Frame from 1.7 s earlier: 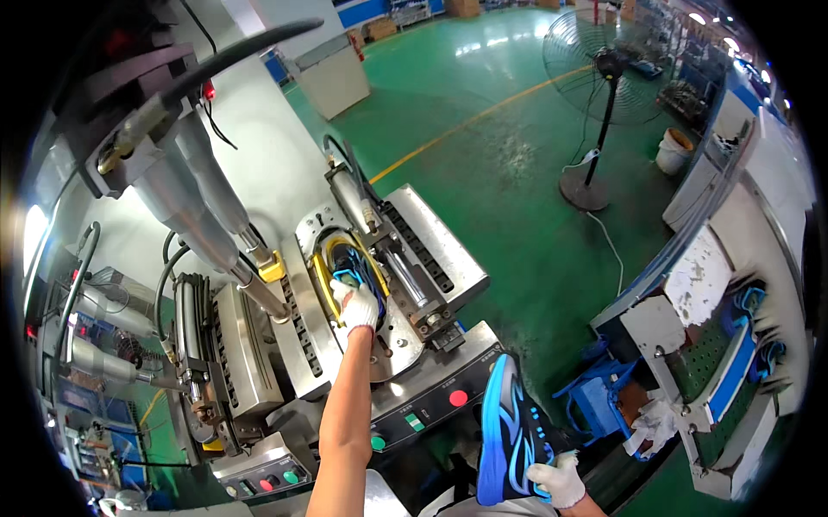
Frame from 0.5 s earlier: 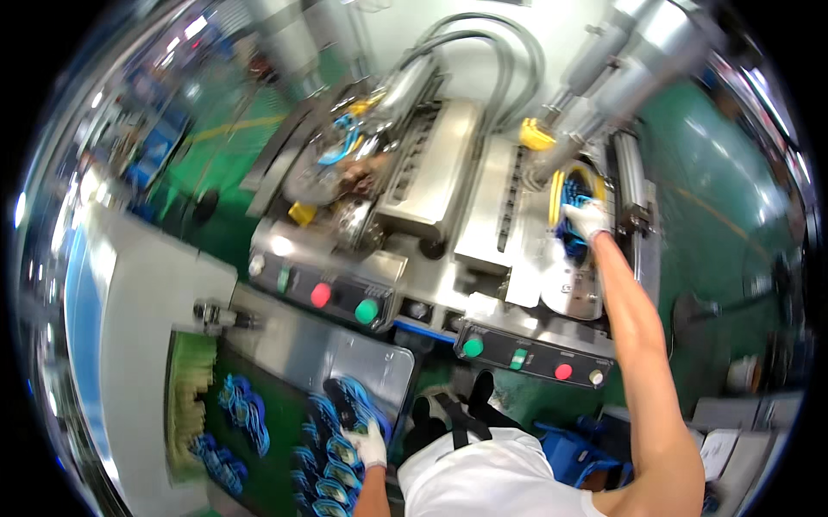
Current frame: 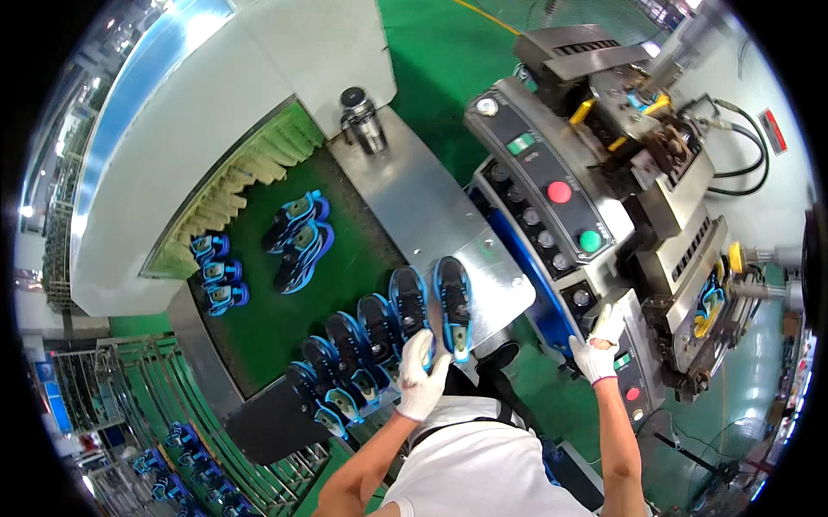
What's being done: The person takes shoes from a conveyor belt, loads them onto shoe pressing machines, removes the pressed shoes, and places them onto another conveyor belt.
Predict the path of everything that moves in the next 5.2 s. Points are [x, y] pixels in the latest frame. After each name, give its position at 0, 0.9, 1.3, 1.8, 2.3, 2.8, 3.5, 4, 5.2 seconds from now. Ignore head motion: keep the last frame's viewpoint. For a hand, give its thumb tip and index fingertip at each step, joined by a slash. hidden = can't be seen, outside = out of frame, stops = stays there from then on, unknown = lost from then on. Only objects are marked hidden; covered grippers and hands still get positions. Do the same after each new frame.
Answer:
black and blue sneaker: [454, 305] [560, 429] outside outside stops
black and blue sneaker: [410, 314] [582, 407] outside outside stops
black and blue sneaker: [303, 257] [303, 257] [303, 257] [303, 257] [303, 257] [300, 261] [577, 314] [645, 313] [694, 287]
left hand: [448, 355]/[424, 330] [513, 407]/[513, 376] outside/[591, 516] outside [306, 268]/[293, 266] [306, 258]/[302, 255] [543, 259]/[553, 218] [565, 291]/[565, 265] [616, 137]/[613, 110]
right hand: [571, 338]/[605, 305] [531, 428]/[520, 429] outside outside [540, 398]/[557, 384] [516, 364]/[534, 348] [552, 349]/[547, 323] [617, 364]/[619, 339] [633, 340]/[636, 307]

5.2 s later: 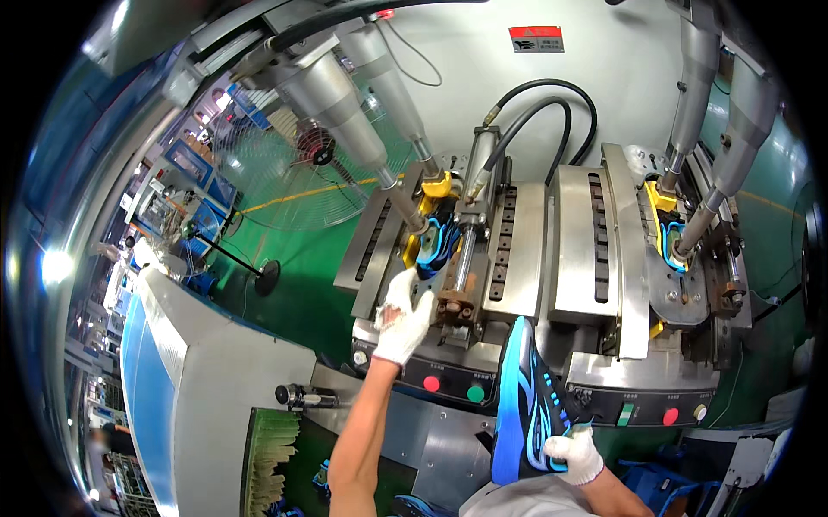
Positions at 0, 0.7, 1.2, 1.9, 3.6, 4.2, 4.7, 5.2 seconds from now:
black and blue sneaker: [671, 242] [671, 242] [671, 242] [671, 242] [671, 242] [646, 252] [626, 372] [444, 482]
black and blue sneaker: [437, 243] [412, 245] [399, 466] [412, 505] hidden hidden hidden [413, 489]
black and blue sneaker: [530, 407] [540, 369] [437, 243] [418, 274] [416, 231] stops
black and blue sneaker: outside outside outside outside [619, 448] [664, 445] [691, 300] [647, 251]
left hand: [429, 295]/[412, 273] [408, 255]/[377, 246] [411, 479]/[390, 482] [445, 499]/[420, 510] [601, 397]/[598, 362] [637, 263]/[616, 236] [566, 403]/[560, 377] [450, 493]/[421, 496]
right hand: [547, 446]/[542, 411] [550, 419]/[556, 396] [436, 242]/[443, 236] [427, 298]/[432, 267] [617, 494]/[621, 475] [660, 485]/[661, 483] [685, 310]/[679, 308] [633, 251]/[642, 250]

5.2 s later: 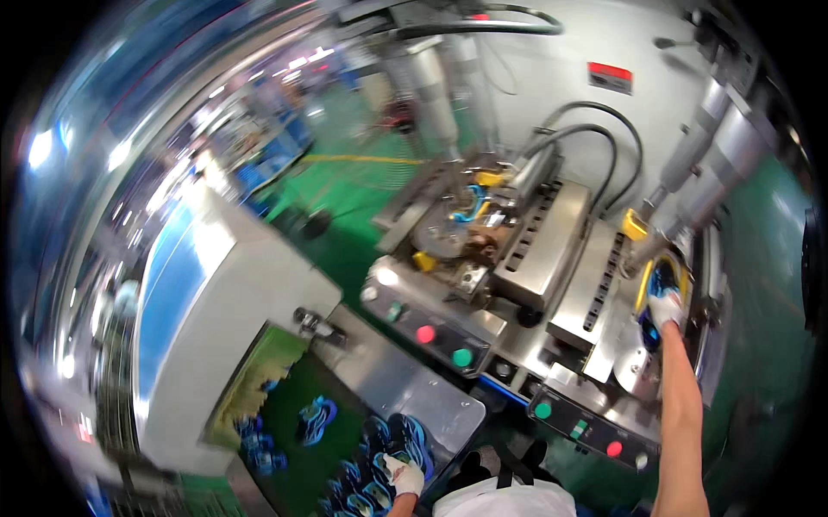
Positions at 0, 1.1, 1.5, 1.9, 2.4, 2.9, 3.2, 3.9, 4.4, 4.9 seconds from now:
black and blue sneaker: [410, 446] [426, 442] [522, 500] hidden hidden hidden hidden hidden hidden hidden
black and blue sneaker: [380, 446] [390, 438] [501, 471] outside hidden hidden hidden hidden hidden hidden
black and blue sneaker: [316, 420] [316, 420] [316, 420] [316, 420] [316, 420] [316, 420] [328, 430] [381, 413] [523, 401] [508, 397]
left hand: [412, 461]/[385, 456] [404, 459]/[378, 447] [468, 502]/[471, 468] outside unknown
right hand: [650, 293]/[658, 296] [429, 457]/[454, 453] [501, 515]/outside unknown

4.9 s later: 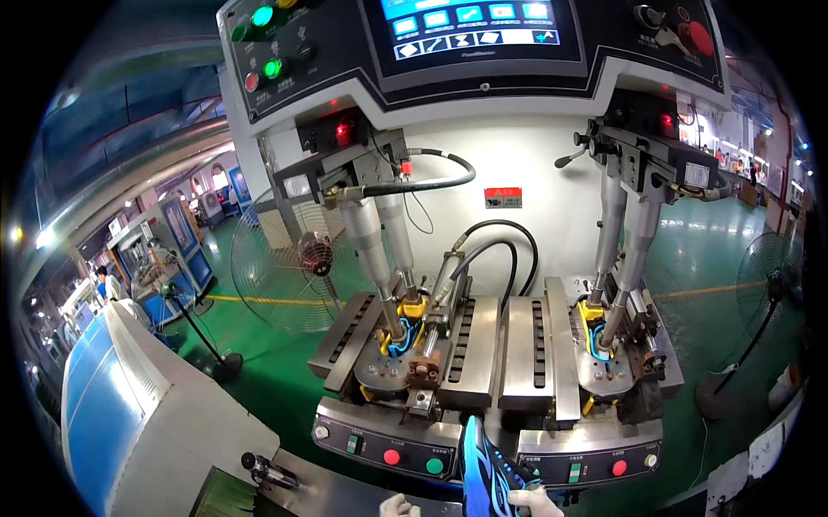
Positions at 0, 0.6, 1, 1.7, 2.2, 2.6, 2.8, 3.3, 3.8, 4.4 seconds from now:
black and blue sneaker: [402, 336] [402, 336] [403, 349] [378, 372] outside outside outside outside stops
black and blue sneaker: [492, 472] [506, 464] [523, 461] [470, 415] [431, 345] [419, 349] [405, 366] [401, 335] stops
left hand: [417, 509]/[401, 497] [388, 410]/[376, 388] [410, 359]/[389, 347] [372, 393]/[345, 379] outside outside outside outside outside outside
right hand: [507, 492]/[497, 482] [524, 488]/[514, 469] [538, 488]/[536, 470] [484, 441]/[483, 429] [413, 355]/[418, 352] [401, 341]/[405, 343] [399, 351]/[402, 343] [476, 448]/[464, 422] outside/[489, 503] outside

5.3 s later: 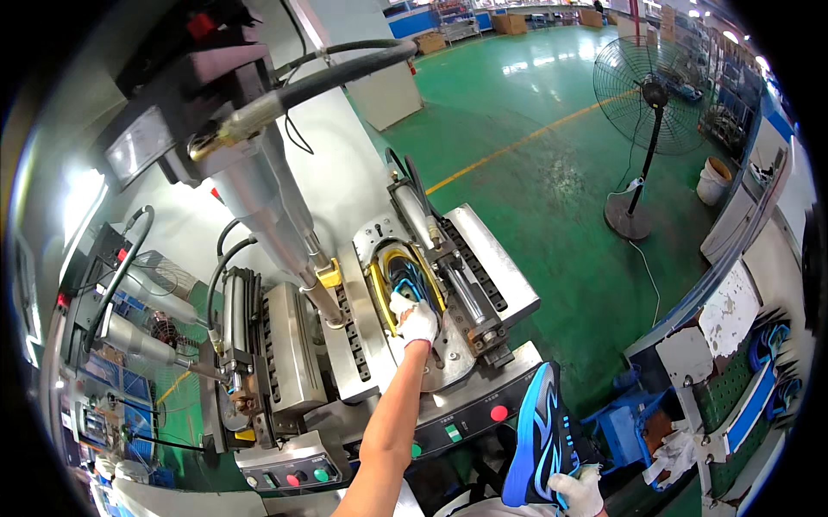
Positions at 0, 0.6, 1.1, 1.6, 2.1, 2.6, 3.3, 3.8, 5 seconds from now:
black and blue sneaker: outside outside outside outside outside [439, 512] [745, 398] [742, 401] hidden
black and blue sneaker: [408, 284] [393, 422] outside outside outside [478, 503] [747, 459] [754, 462] hidden
black and blue sneaker: [543, 439] [423, 313] [418, 289] [404, 277] stops
left hand: [426, 300]/[400, 293] [373, 462]/[362, 446] outside outside outside outside [717, 411]/[724, 371] [579, 475]/[575, 452] outside
right hand: [547, 478]/[560, 482] [433, 321]/[442, 315] [413, 293]/[428, 281] [445, 437]/[410, 425] outside/[411, 515] outside/[507, 502] [733, 464]/[744, 467] [658, 442]/[667, 423] outside

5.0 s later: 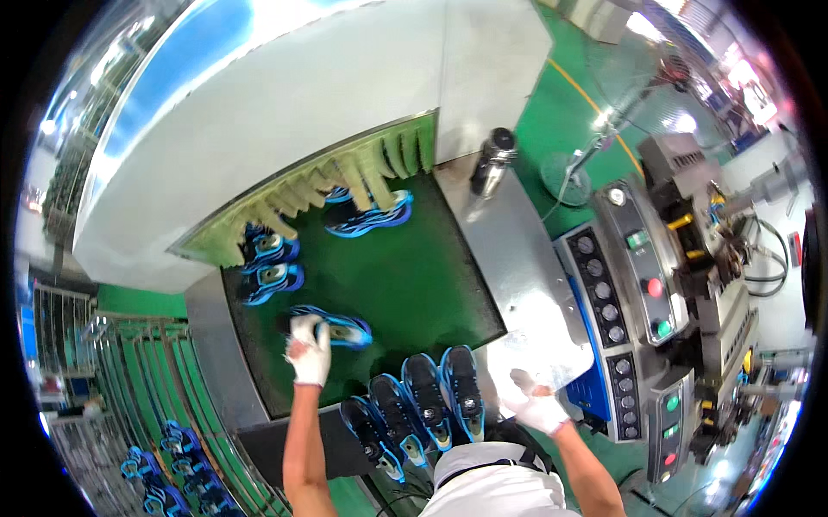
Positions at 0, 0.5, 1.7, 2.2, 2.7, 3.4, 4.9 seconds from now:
black and blue sneaker: [715, 207] [715, 207] [715, 207] [690, 213] [657, 231] [652, 251] [506, 375]
black and blue sneaker: [329, 328] [627, 402] [700, 376] [700, 370] [717, 221] [679, 223] [696, 215]
left hand: [325, 328]/[320, 323] [634, 374]/[665, 349] [679, 225]/[671, 197] [678, 201]/[663, 176] [621, 214]/[606, 197] [652, 257]/[632, 248] [266, 298]/[241, 295]
right hand: [506, 404]/[517, 376] [603, 406]/[599, 396] [688, 406]/[689, 383] [690, 396]/[690, 385] [705, 226]/[706, 226] [673, 219]/[673, 221] [591, 388]/[617, 357]

